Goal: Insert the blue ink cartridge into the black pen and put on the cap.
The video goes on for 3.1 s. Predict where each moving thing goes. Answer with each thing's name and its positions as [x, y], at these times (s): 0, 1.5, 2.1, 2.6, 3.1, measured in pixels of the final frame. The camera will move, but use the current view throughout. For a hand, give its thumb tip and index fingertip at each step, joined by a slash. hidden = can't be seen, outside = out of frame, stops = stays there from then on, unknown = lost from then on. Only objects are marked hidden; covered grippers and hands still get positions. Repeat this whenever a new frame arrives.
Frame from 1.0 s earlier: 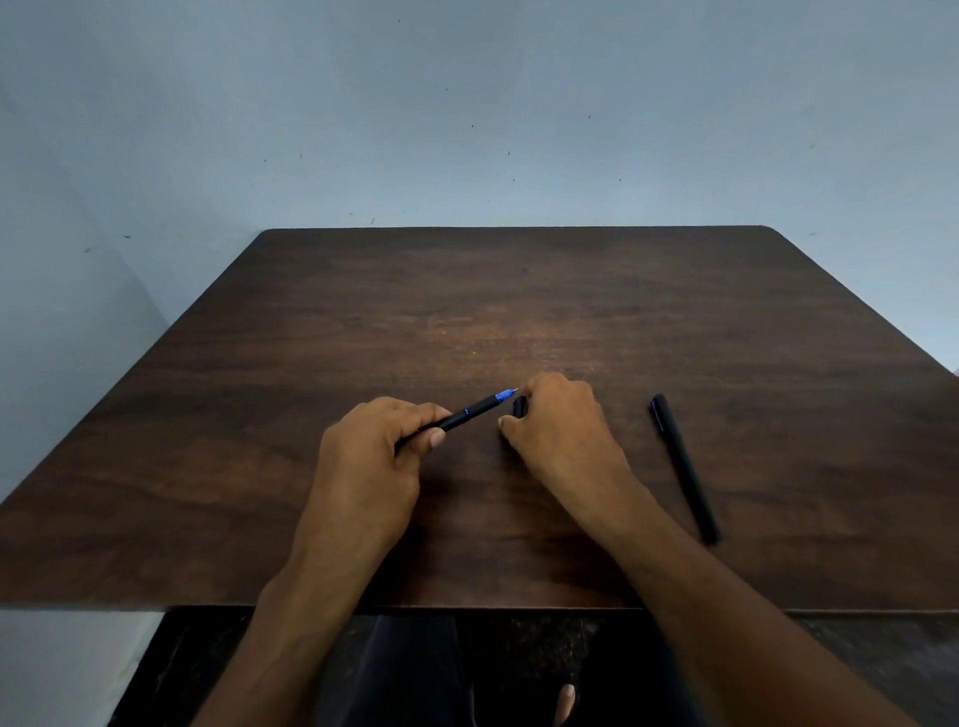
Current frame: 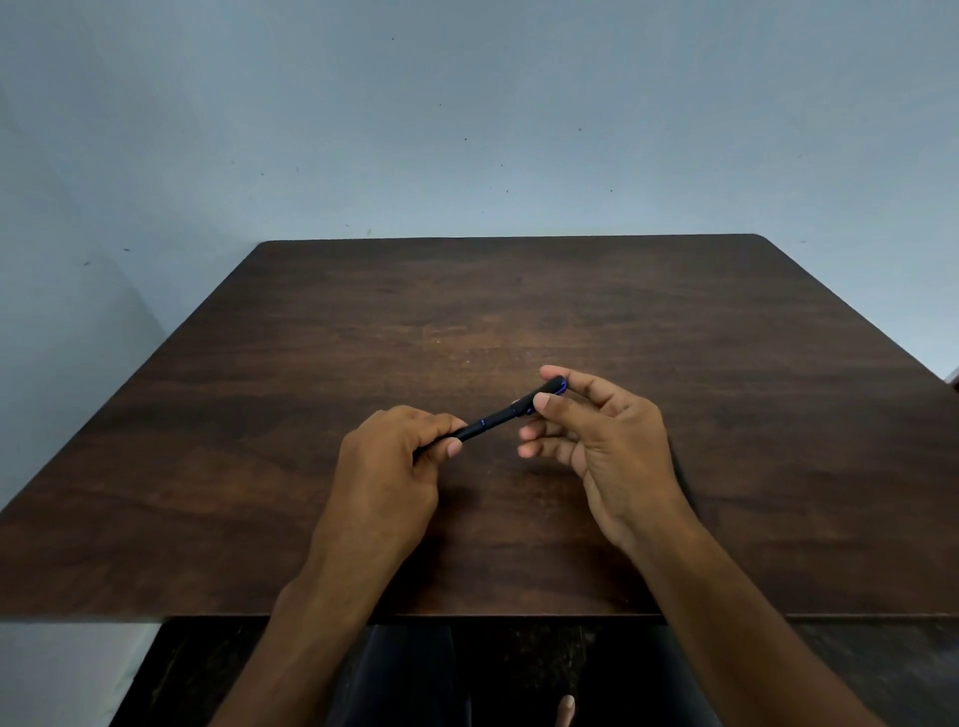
black pen with blue tip: [477, 429] [502, 444] [635, 474] hidden hidden
black and blue pen cap: [542, 394] [523, 390] [605, 411] [638, 416] [642, 422]
left hand: [454, 439]/[473, 430] [498, 440]/[516, 445] [575, 432]/[584, 430] [600, 421]/[604, 414] [607, 426]/[614, 419]
right hand: [541, 401]/[541, 373] [506, 422]/[526, 392] [612, 422]/[610, 432] [647, 428]/[660, 422] [643, 435]/[696, 425]

